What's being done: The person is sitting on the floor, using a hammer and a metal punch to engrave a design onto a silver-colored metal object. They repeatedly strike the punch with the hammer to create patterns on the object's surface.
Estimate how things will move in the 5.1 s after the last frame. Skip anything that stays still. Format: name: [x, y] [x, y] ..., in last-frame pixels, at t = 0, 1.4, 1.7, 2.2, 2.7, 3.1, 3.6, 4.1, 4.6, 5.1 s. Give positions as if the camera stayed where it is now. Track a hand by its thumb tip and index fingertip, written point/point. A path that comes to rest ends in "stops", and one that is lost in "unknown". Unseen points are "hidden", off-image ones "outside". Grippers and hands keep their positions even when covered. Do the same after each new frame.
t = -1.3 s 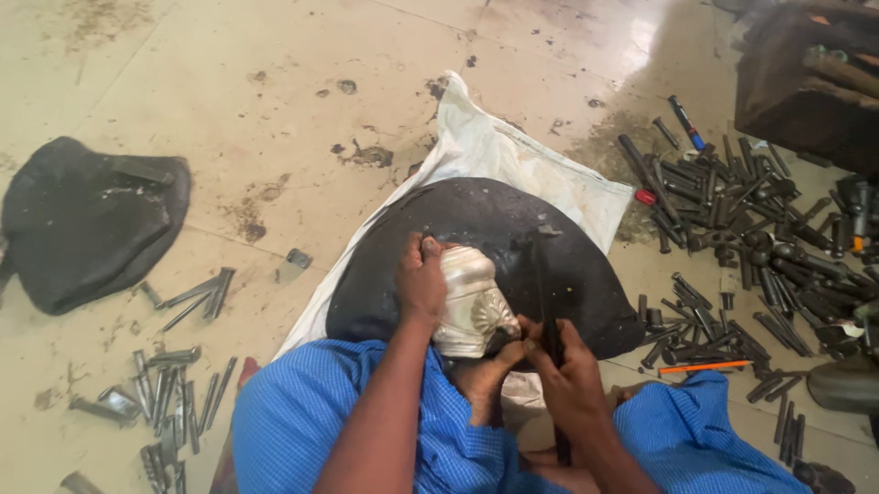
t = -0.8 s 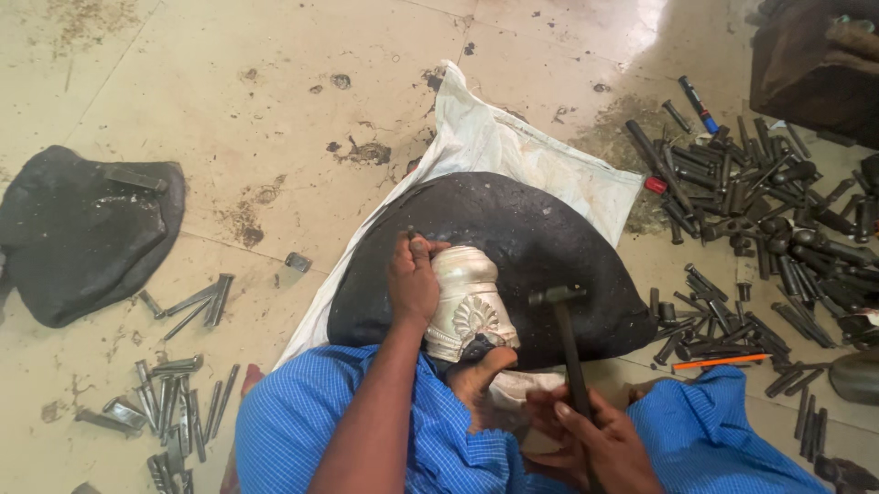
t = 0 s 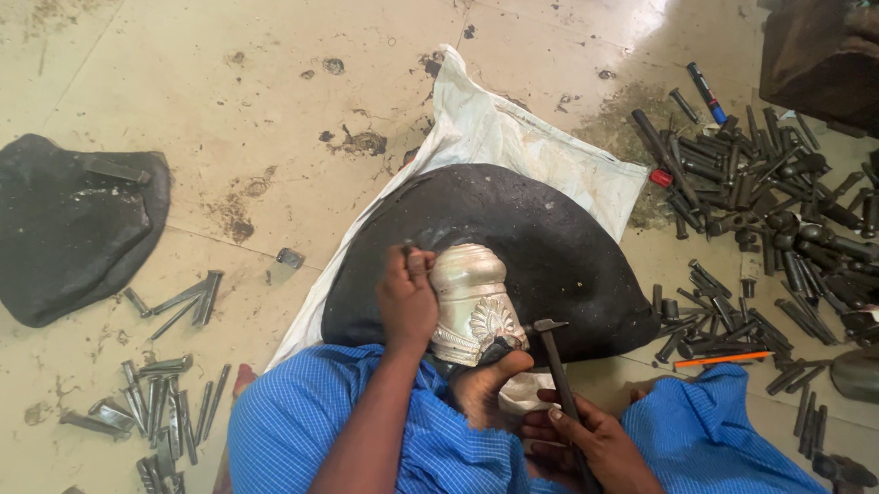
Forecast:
dark-handled hammer: [562, 387] [560, 400] [561, 400] [624, 380] [563, 359] [523, 366] [498, 374] [525, 375] [539, 377] [551, 388]
slim steel punch: [408, 252] hidden hidden [438, 329] [452, 333] [450, 325] [443, 338] [453, 343] [465, 345] [474, 345]
left hand: [416, 250]/[420, 256] [233, 483]/[222, 479] [182, 462]/[159, 460] [457, 326]/[453, 317] [455, 328]/[467, 316] [447, 329]/[454, 300] [452, 331]/[463, 316] [458, 332]/[470, 317] [472, 331]/[476, 319] [477, 340]/[484, 318]
right hand: [553, 405]/[540, 396] [596, 405]/[590, 418] [576, 410]/[576, 389] [628, 438]/[633, 397] [622, 471]/[603, 386] [630, 480]/[561, 387] [619, 470]/[529, 381] [630, 464]/[557, 392] [642, 462]/[583, 404] [641, 459]/[598, 410]

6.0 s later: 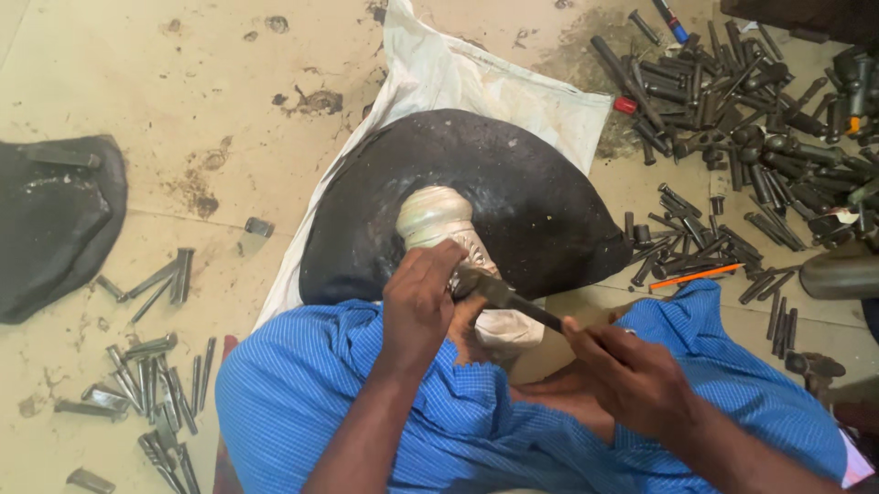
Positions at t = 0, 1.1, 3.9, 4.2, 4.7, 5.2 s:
dark-handled hammer: [529, 310] [570, 321] hidden hidden [572, 295] [621, 314]
slim steel punch: [455, 281] [253, 298] [202, 435] stops
round-headed steel punch: hidden hidden [160, 477] [161, 401] [110, 376] [339, 270]
left hand: [442, 285]/[460, 248] [267, 281]/[256, 286] [106, 459]/[87, 437] [132, 378]/[123, 376] [111, 372]/[114, 367] [358, 274]/[360, 265]
right hand: [591, 364]/[576, 330] [569, 333]/[554, 320] unknown

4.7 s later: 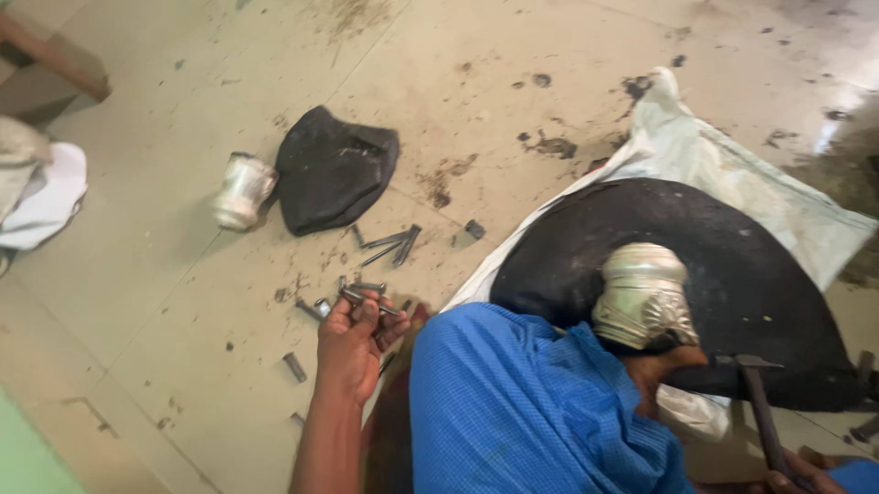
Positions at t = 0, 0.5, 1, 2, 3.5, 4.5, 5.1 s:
dark-handled hammer: [764, 419] [861, 459] [828, 436] [765, 372] [752, 370] [734, 360] outside
round-headed steel punch: [371, 302] [568, 291] [652, 297] [675, 306] [670, 309] [668, 309] [618, 268]
left hand: [373, 299]/[375, 297] [582, 300]/[587, 294] [664, 299]/[669, 294] [656, 321]/[684, 301] [654, 323]/[678, 297] [653, 321]/[680, 294] [637, 273]/[635, 272]
right hand: [740, 442]/[737, 420] outside/[858, 471] [816, 490]/[854, 446] [794, 465]/[808, 411] [786, 451]/[801, 407] [776, 452]/[790, 408] [866, 474]/outside

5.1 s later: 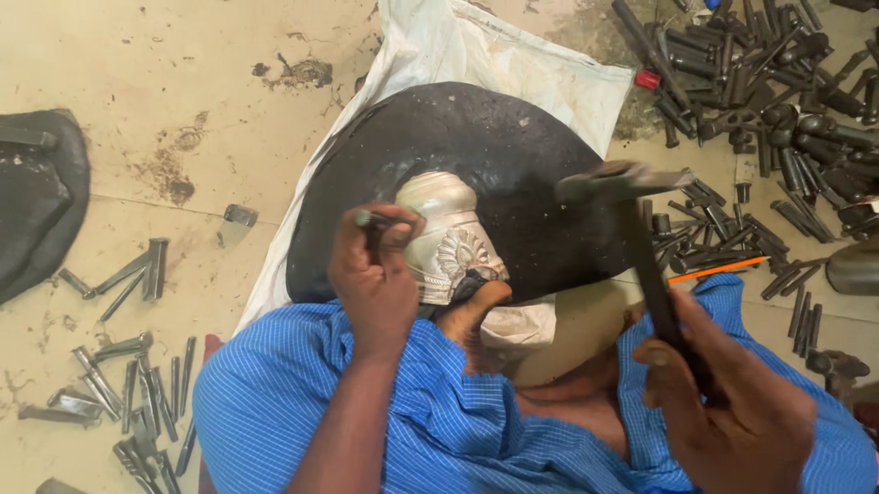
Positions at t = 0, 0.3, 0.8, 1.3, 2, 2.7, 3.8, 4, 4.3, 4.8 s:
dark-handled hammer: [651, 274] [633, 278] [552, 274] [527, 271] [519, 263] [514, 260] [582, 307] [582, 325] [543, 319] [529, 308]
round-headed steel punch: [379, 221] [423, 225] [443, 231] [443, 231] [438, 230] [435, 227] [453, 248] [461, 256] [461, 260] [452, 259]
left hand: [403, 219]/[401, 217] [423, 235]/[432, 221] [433, 248]/[438, 218] [426, 257]/[440, 219] [424, 256]/[436, 219] [422, 258]/[433, 219] [434, 267]/[444, 241] [441, 267]/[450, 242] stops
right hand: [652, 351]/[679, 295] [631, 357]/[655, 301] [613, 359]/[604, 317] [590, 352]/[581, 320] [589, 347]/[578, 320] [586, 345]/[572, 311] [603, 386]/[618, 339] [599, 387]/[605, 346] [591, 391]/[589, 359] [585, 388]/[578, 363]

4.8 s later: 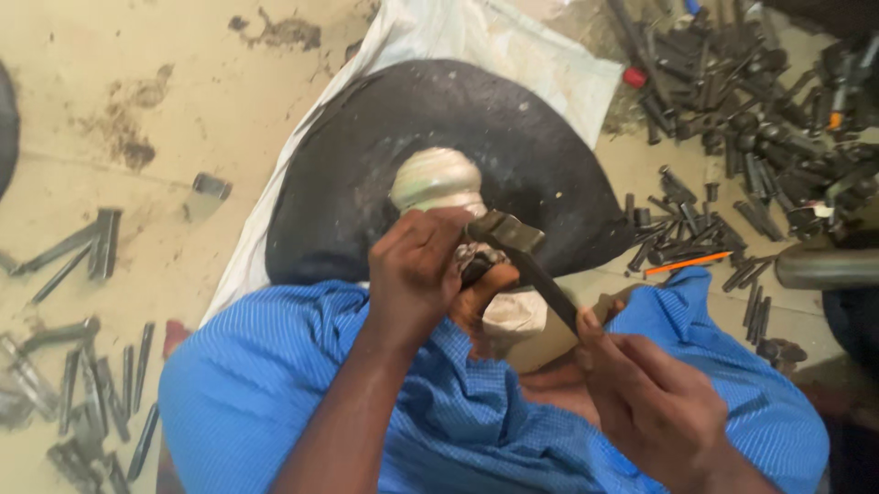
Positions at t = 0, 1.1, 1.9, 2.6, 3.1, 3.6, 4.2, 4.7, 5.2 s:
dark-handled hammer: [544, 285] [549, 281] [539, 277] [536, 274] [541, 276] [641, 279] [602, 272] [565, 265] [570, 274]
round-headed steel punch: [467, 233] [455, 222] [448, 223] [444, 223] [442, 219] [384, 216] [461, 218] [469, 226] [469, 226]
left hand: [454, 248]/[469, 219] [442, 246]/[453, 207] [437, 249]/[456, 211] [437, 248]/[450, 211] [428, 247]/[439, 202] [414, 218]/[406, 214] [461, 233]/[463, 222] [466, 235]/[472, 226] [461, 241]/[470, 225]
right hand: [599, 366]/[597, 340] [597, 347]/[597, 307] [581, 344]/[582, 300] [579, 341]/[575, 292] [582, 337]/[577, 302] [636, 341]/[655, 285] [621, 362]/[633, 297] [610, 359]/[613, 297] [608, 363]/[608, 301]

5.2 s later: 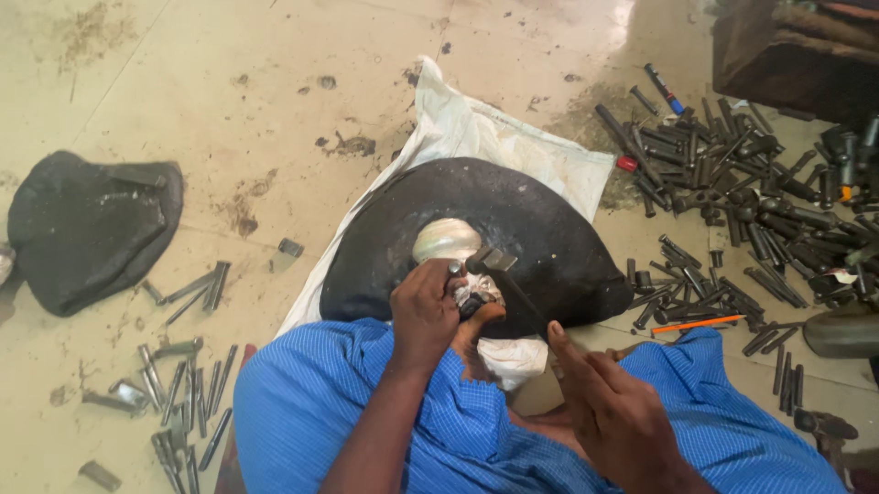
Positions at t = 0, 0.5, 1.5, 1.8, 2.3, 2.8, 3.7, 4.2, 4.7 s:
dark-handled hammer: [526, 305] [515, 303] [506, 310] [516, 308] [516, 307] [511, 311] [501, 298] [492, 298] [492, 299]
round-headed steel punch: [455, 270] [459, 275] [455, 277] [452, 275] [449, 273] [444, 274] [443, 273] stops
left hand: [450, 282]/[455, 269] [454, 286]/[459, 267] [443, 294]/[455, 267] [446, 290]/[451, 266] [439, 292]/[447, 266] [436, 292]/[445, 268] [435, 288]/[443, 264] [431, 293]/[439, 264] [431, 299]/[440, 265]
right hand: [561, 379]/[553, 324] [560, 381]/[553, 329] [550, 381]/[540, 330] [552, 372]/[542, 326] [548, 368]/[540, 321] [542, 370]/[532, 322] [543, 365]/[533, 316] [542, 366]/[526, 315] [539, 364]/[521, 314]

